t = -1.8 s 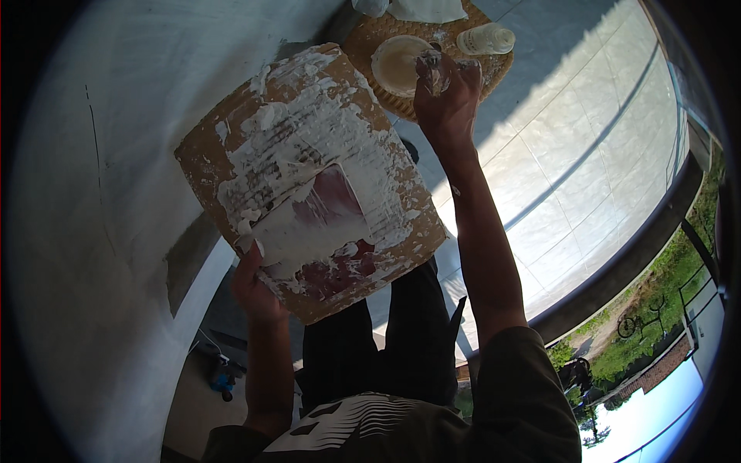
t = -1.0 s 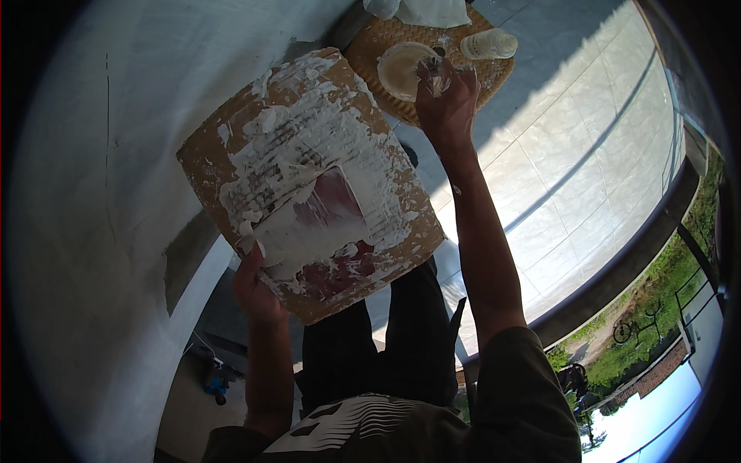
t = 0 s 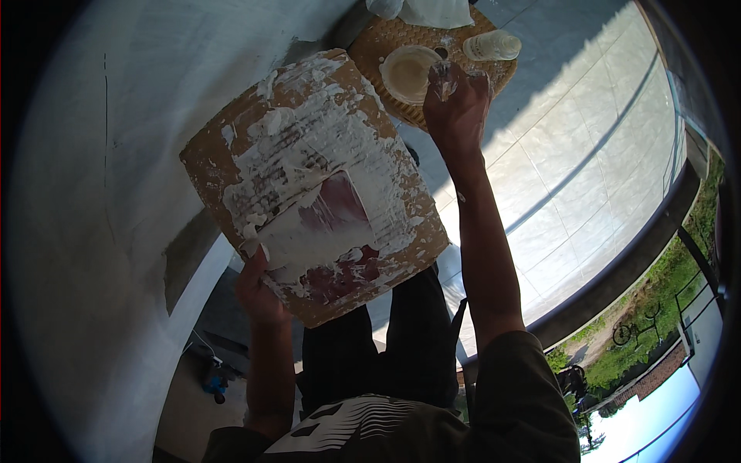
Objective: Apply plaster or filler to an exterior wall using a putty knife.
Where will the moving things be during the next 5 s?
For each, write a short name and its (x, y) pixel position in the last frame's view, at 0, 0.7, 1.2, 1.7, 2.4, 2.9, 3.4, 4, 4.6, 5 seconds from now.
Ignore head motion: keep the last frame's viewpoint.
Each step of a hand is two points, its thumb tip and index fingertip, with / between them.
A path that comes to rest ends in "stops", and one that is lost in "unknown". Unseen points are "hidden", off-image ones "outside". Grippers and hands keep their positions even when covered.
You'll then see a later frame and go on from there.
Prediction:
thin metal stirring utensil: (442, 79) (428, 84) (427, 84) (433, 76) (436, 77) (439, 77) (442, 81) (437, 94) stops
right hand: (431, 78)/(444, 68) (422, 83)/(435, 74) (417, 84)/(431, 74) (421, 77)/(431, 70) (426, 76)/(436, 68) (429, 81)/(438, 73) (426, 86)/(438, 76) (427, 95)/(435, 87) (424, 106)/(439, 76) (407, 117)/(440, 70)

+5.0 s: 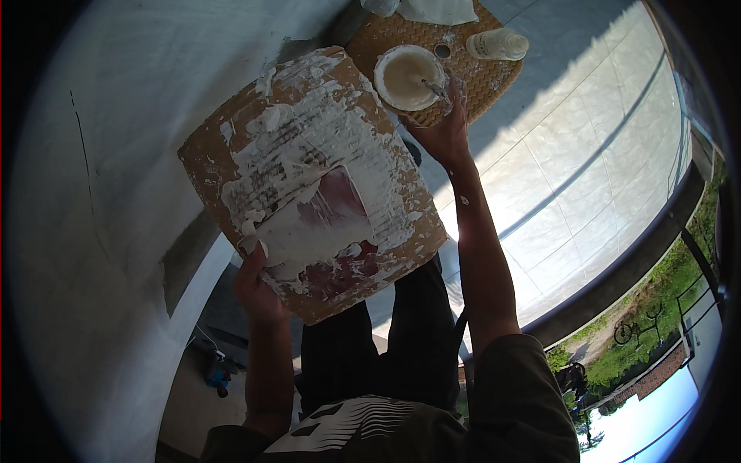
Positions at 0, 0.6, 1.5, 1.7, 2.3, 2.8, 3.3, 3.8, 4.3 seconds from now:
plaster-smeared cardboard sheet: (313, 185) (310, 183) (313, 175) (311, 180) (317, 176) (319, 166) (317, 173) (303, 200) (290, 218)
flat reddish putty scraper: (316, 222) (315, 217) (316, 195) (317, 201) (318, 195) (319, 185) (316, 188) (304, 211) (295, 230)
plastic cup of plaster: (410, 79) (446, 81) (399, 256) (365, 256) (519, 199) (497, 211) (499, 204) (374, 338) (293, 370)
thin metal stirring utensil: (434, 89) (468, 91) (424, 237) (389, 216) (572, 180) (587, 213) (601, 207) (460, 283) (374, 323)
left hand: (249, 250)/(265, 218) (255, 244)/(268, 208) (262, 207)/(285, 171) (264, 210)/(289, 168) (267, 207)/(288, 164) (266, 195)/(287, 158) (262, 197)/(284, 162) (255, 219)/(278, 176) (247, 231)/(271, 189)
right hand: (406, 112)/(439, 66) (414, 99)/(443, 67) (415, 198)/(450, 145) (405, 190)/(435, 137) (494, 164)/(522, 105) (564, 229)/(532, 98) (590, 208)/(567, 113) (444, 312)/(490, 200) (341, 341)/(396, 280)

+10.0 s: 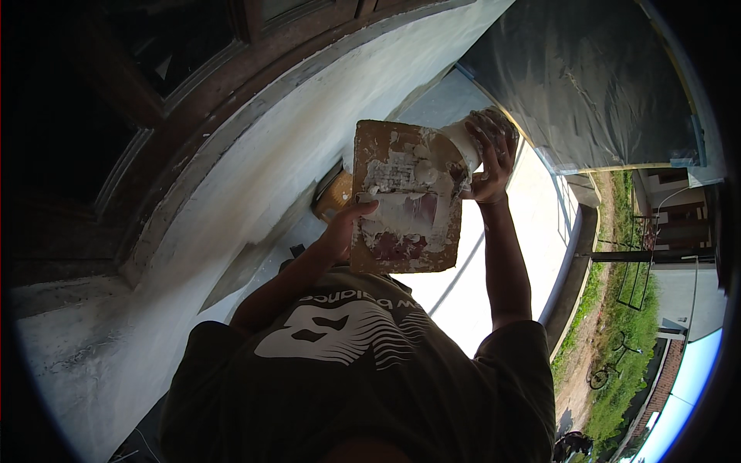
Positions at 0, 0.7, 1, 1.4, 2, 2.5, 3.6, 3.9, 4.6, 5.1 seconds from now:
plaster-smeared cardboard sheet: (406, 197) (406, 198) (408, 197) (408, 198) (408, 197) (406, 197) (371, 204) (338, 223) (347, 237) (359, 227)
flat reddish putty scraper: (406, 213) (406, 213) (407, 213) (406, 213) (405, 212) (403, 213) (362, 227) (330, 257) (354, 273) (363, 259)
plastic cup of plaster: (460, 147) (461, 148) (463, 148) (462, 145) (463, 147) (472, 142) (441, 193) (411, 202) (395, 173) (398, 180)
thin metal stirring utensil: (460, 175) (460, 176) (461, 175) (458, 177) (459, 176) (479, 152) (448, 200) (413, 212) (393, 184) (394, 190)
left hand: (374, 202)/(389, 194) (373, 202)/(389, 194) (374, 203)/(391, 196) (373, 201)/(389, 192) (373, 201)/(390, 194) (368, 203)/(387, 194) (331, 218)/(336, 210) (297, 243)/(301, 240) (317, 253)/(316, 239) (329, 246)/(331, 232)
right hand: (455, 180)/(469, 124) (456, 175)/(471, 123) (455, 172)/(473, 121) (453, 179)/(467, 125) (455, 168)/(470, 124) (470, 152)/(489, 127) (446, 196)/(438, 195) (411, 208)/(407, 204) (393, 181)/(394, 177) (394, 187)/(400, 184)

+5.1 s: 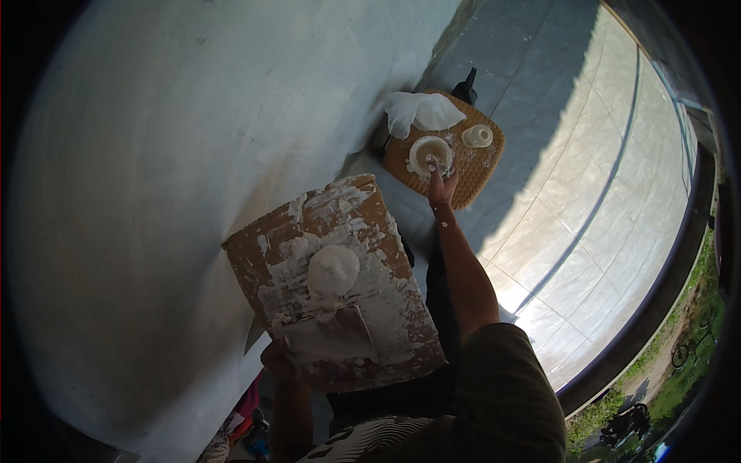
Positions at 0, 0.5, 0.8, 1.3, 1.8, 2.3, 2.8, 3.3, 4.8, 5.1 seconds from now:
plaster-smeared cardboard sheet: (333, 287) (348, 276) (350, 276) (340, 299) (343, 284) (343, 288) (350, 280) (349, 279) (352, 281) (357, 273)
flat reddish putty scraper: (329, 337) (340, 310) (348, 297) (352, 310) (347, 313) (416, 328) (446, 303) (445, 260) (448, 268) (449, 265)
left hand: (277, 341)/(289, 311) (291, 324)/(302, 296) (301, 316)/(317, 281) (314, 323)/(328, 281) (289, 286)/(338, 267) (288, 289)/(326, 266) (296, 285)/(327, 262) (300, 285)/(326, 252) (300, 284)/(325, 254) (300, 277)/(325, 247)
right hand: (432, 159)/(444, 147) (448, 196)/(470, 173) (511, 233)/(537, 218) (371, 366)/(404, 351) (376, 347)/(381, 332) (448, 351)/(457, 324) (473, 316)/(480, 284) (469, 265)/(472, 231) (477, 283)/(480, 242) (483, 286)/(472, 235)

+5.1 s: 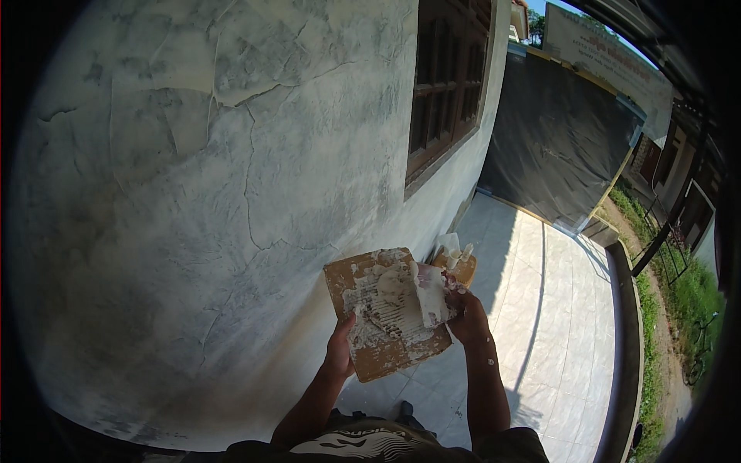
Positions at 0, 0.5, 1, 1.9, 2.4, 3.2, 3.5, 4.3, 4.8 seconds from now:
flat reddish putty scraper: (435, 295) (434, 278) (431, 199) (378, 135) (381, 94) (375, 79) (358, 116) (373, 122) (415, 116)
left hand: (352, 315)/(365, 304) (352, 316)/(365, 302) (351, 315)/(359, 299) (347, 319)/(355, 305) (345, 322)/(348, 310) (346, 320)/(350, 307) stops
right hand: (454, 292)/(441, 277) (447, 286)/(439, 268) (449, 213)/(439, 196) (384, 167)/(382, 137) (381, 119)/(386, 91) (374, 106)/(378, 78) (355, 148)/(359, 113) (368, 148)/(371, 116) (415, 130)/(414, 111)

